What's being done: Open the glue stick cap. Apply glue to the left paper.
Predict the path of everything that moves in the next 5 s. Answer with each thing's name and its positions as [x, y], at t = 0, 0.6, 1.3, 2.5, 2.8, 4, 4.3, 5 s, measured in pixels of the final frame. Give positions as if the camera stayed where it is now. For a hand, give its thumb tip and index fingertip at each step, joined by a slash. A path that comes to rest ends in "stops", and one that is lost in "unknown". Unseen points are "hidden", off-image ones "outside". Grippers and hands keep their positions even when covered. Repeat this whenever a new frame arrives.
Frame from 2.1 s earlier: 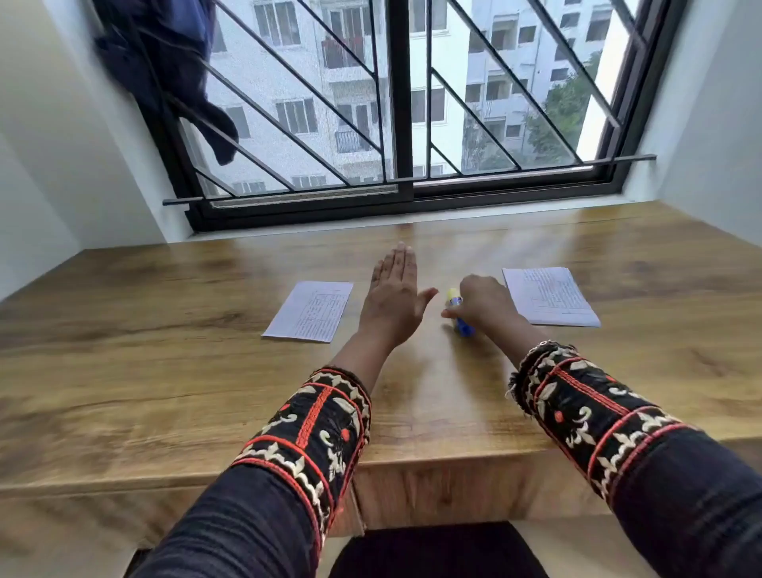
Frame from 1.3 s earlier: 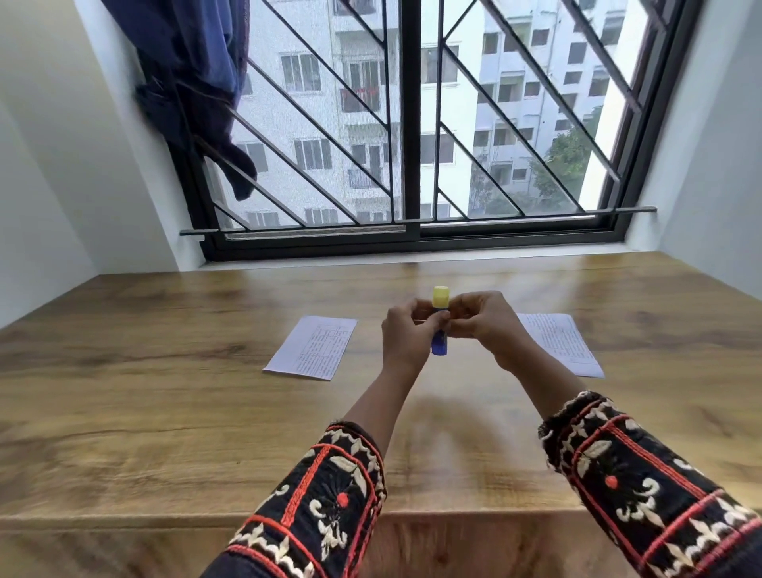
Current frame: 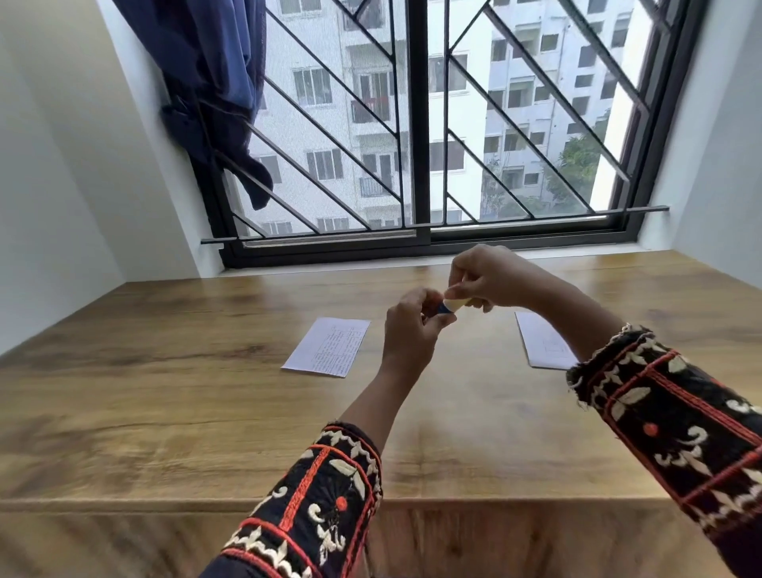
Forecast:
blue glue stick: [441, 310] [436, 319] [428, 324] [430, 314] [430, 308] [439, 312] [446, 316] [446, 318]
yellow glue cap: [456, 301] [455, 303] [470, 321] hidden hidden hidden hidden hidden
left hand: [452, 316]/[445, 307] [448, 326]/[440, 316] [435, 319]/[430, 309] [437, 302]/[425, 298] [437, 301]/[431, 290] [446, 304]/[442, 294] [450, 308]/[446, 295] [450, 313]/[446, 298]
right hand: [445, 300]/[456, 298] [450, 308]/[443, 305] [469, 333]/[460, 313] [442, 343]/[436, 322] [442, 324]/[432, 321] [450, 323]/[438, 324] [456, 317]/[433, 335] [450, 321]/[432, 338]

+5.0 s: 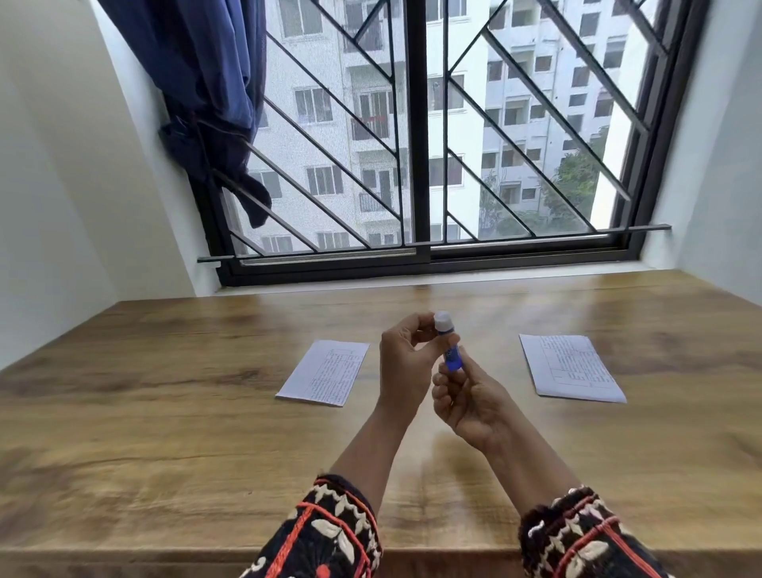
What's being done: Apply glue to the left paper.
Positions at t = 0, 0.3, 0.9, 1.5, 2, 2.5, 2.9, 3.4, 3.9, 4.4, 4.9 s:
blue glue stick: [449, 343] [438, 334] [435, 336] [427, 331] [431, 336] [451, 332] [458, 317] [393, 313] [339, 357] [336, 359] [333, 360]
white handwritten paper: [324, 372] [324, 372] [324, 372] [324, 372] [324, 372] [322, 365] [371, 385] [370, 408] stops
left hand: [453, 338]/[449, 322] [445, 327]/[439, 318] [441, 327]/[435, 317] [431, 325]/[428, 315] [435, 327]/[431, 319] [352, 364]/[340, 364] [394, 387]/[385, 382] [373, 410]/[384, 403] [380, 411]/[387, 404] [381, 408]/[387, 398] [379, 408]/[387, 397]
right hand: [453, 345]/[434, 363] [444, 354]/[433, 345] [446, 349]/[435, 349] [444, 338]/[426, 346] [440, 336]/[421, 343] [458, 329]/[444, 335] [465, 312]/[457, 322] [385, 312]/[385, 314] [337, 364]/[333, 355] [335, 366]/[330, 359] [335, 369]/[327, 362]

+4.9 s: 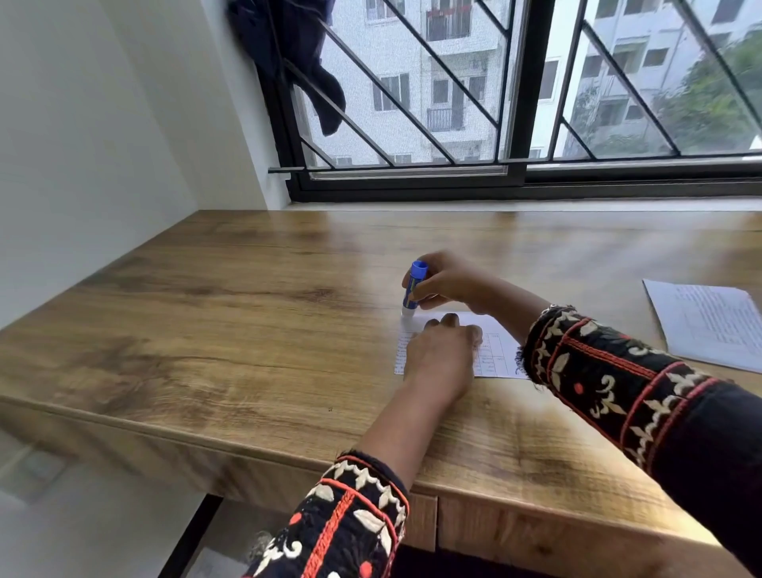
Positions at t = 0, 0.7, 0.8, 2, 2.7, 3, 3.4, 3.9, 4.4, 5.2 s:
blue glue stick: [414, 287] [428, 291] [437, 291] [512, 289] [520, 310] [525, 327] [529, 337] [517, 319] [502, 298] [492, 293]
white handwritten paper: [461, 344] [460, 345] [460, 345] [461, 344] [463, 344] [463, 346] [465, 348] [454, 375] [462, 362] [464, 356]
left hand: [465, 345]/[473, 334] [462, 348]/[471, 335] [464, 347]/[472, 336] [469, 343]/[475, 340] [471, 342]/[475, 337] [471, 342]/[474, 337] [470, 344]/[473, 337] [469, 359]/[455, 340] [479, 371]/[474, 335] [475, 363]/[470, 326]
right hand: [416, 297]/[407, 289] [431, 299]/[421, 290] [438, 299]/[428, 290] [514, 298]/[503, 288] [521, 321]/[508, 309] [527, 340]/[511, 328] [531, 351]/[515, 338] [517, 328]/[503, 318] [505, 309]/[492, 299] [487, 301]/[479, 288]

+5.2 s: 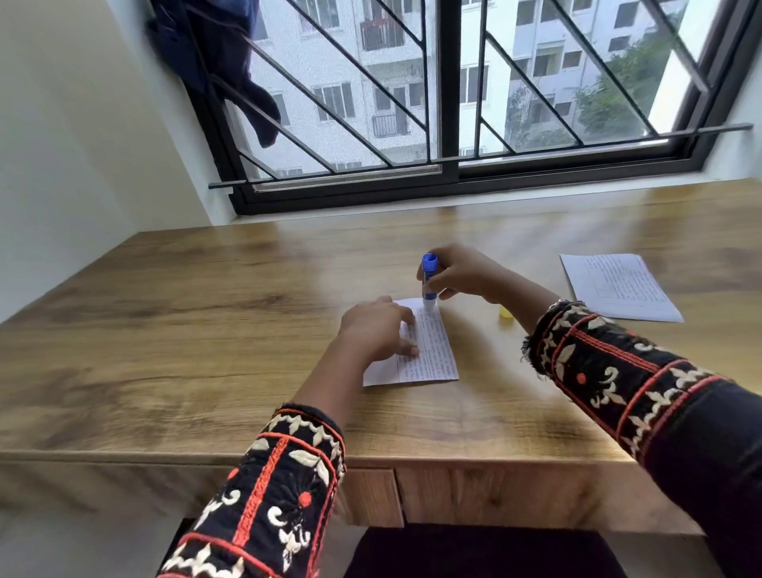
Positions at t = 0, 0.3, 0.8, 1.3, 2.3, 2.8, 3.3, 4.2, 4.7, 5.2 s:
blue glue stick: [430, 281] [435, 293] [441, 323] [449, 332] [444, 299] [450, 310] [451, 332] [477, 310] [521, 284] [538, 292]
white handwritten paper: [408, 341] [408, 341] [408, 340] [407, 348] [402, 355] [403, 349] [402, 352] [402, 354] [410, 346] [413, 341]
left hand: [421, 346]/[415, 314] [421, 345]/[413, 313] [419, 345]/[412, 314] [419, 346]/[395, 323] [427, 359]/[431, 334] [428, 355]/[429, 329] [428, 355]/[428, 330] [427, 358]/[428, 335] [438, 349]/[439, 326] [440, 346]/[443, 322]
right hand: [426, 289]/[418, 278] [432, 303]/[424, 293] [439, 336]/[430, 322] [449, 347]/[439, 334] [442, 312]/[432, 299] [446, 322]/[436, 307] [447, 347]/[439, 335] [483, 314]/[491, 301] [533, 280]/[516, 282] [537, 302]/[539, 278]

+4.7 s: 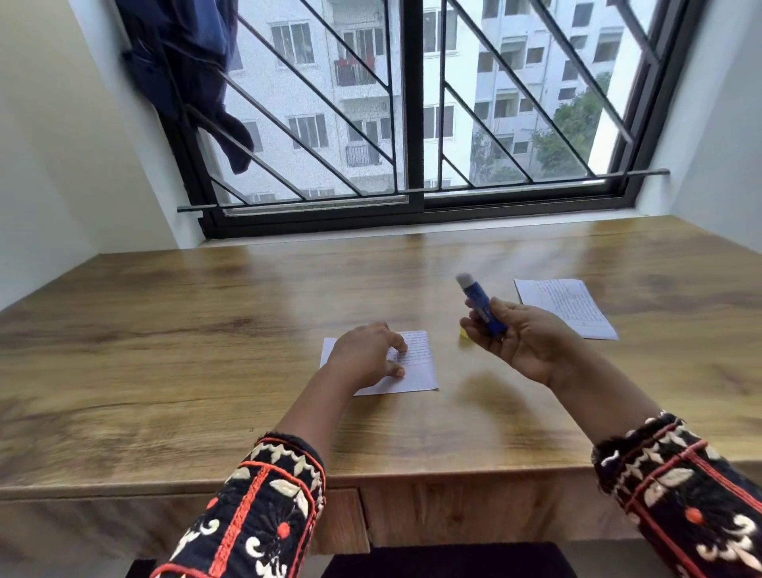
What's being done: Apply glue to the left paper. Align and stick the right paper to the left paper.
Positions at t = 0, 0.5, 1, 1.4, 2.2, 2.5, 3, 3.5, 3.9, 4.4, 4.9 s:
blue glue stick: [481, 304] [498, 311] [497, 320] [498, 313] stops
white handwritten paper: [566, 307] [566, 307] [566, 307] [566, 307] [566, 307] [569, 305] [573, 302] [589, 217] [445, 249] [408, 302] [419, 366]
left hand: [405, 366]/[407, 344] [407, 363]/[410, 341] [410, 362]/[412, 340] [401, 365]/[401, 345] [408, 361]/[409, 343] [408, 360]/[409, 343] [409, 360]/[410, 341] [411, 362]/[404, 342] [379, 242]/[398, 267] [360, 298]/[355, 298] [324, 329]/[321, 335]
right hand: [490, 300]/[475, 302] [495, 320]/[496, 298] [493, 336]/[499, 311] [547, 311]/[544, 293] [570, 298]/[600, 289] [570, 301]/[601, 291] [580, 300]/[597, 292] [567, 210]/[578, 196] [457, 260]/[444, 263] [383, 274]/[385, 250] [390, 331]/[393, 335]

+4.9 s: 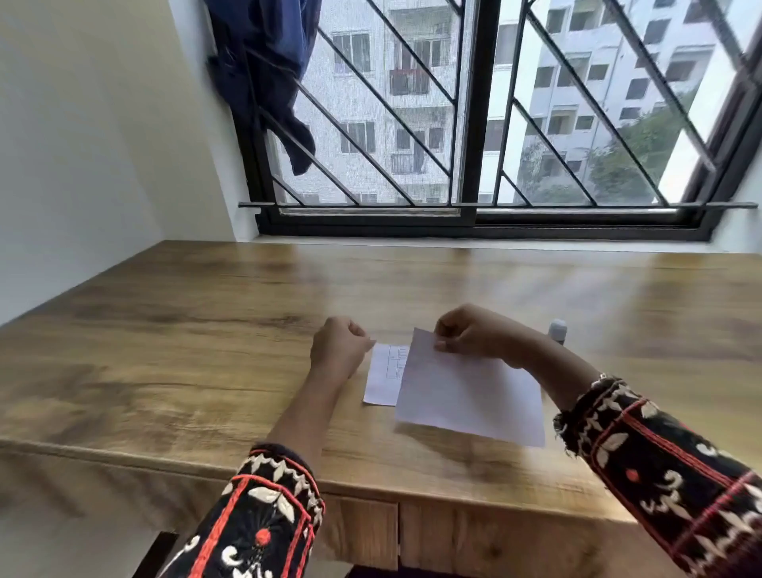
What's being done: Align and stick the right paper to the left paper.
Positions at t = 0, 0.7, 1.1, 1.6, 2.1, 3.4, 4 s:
white handwritten paper: [472, 389] [473, 402] [473, 402] [463, 354] [460, 350] [460, 357] [457, 351]
left hand: [370, 337]/[367, 343] [370, 343]/[372, 346] [384, 352]/[387, 342] [405, 324]/[404, 318] [406, 320]/[406, 315] [409, 329]/[414, 319] [404, 299]/[415, 301]
right hand: [437, 347]/[442, 352] [438, 358]/[436, 360] [438, 352]/[433, 356] [428, 312]/[434, 305] [426, 309]/[430, 301] [426, 308]/[427, 305] [424, 303]/[425, 302]

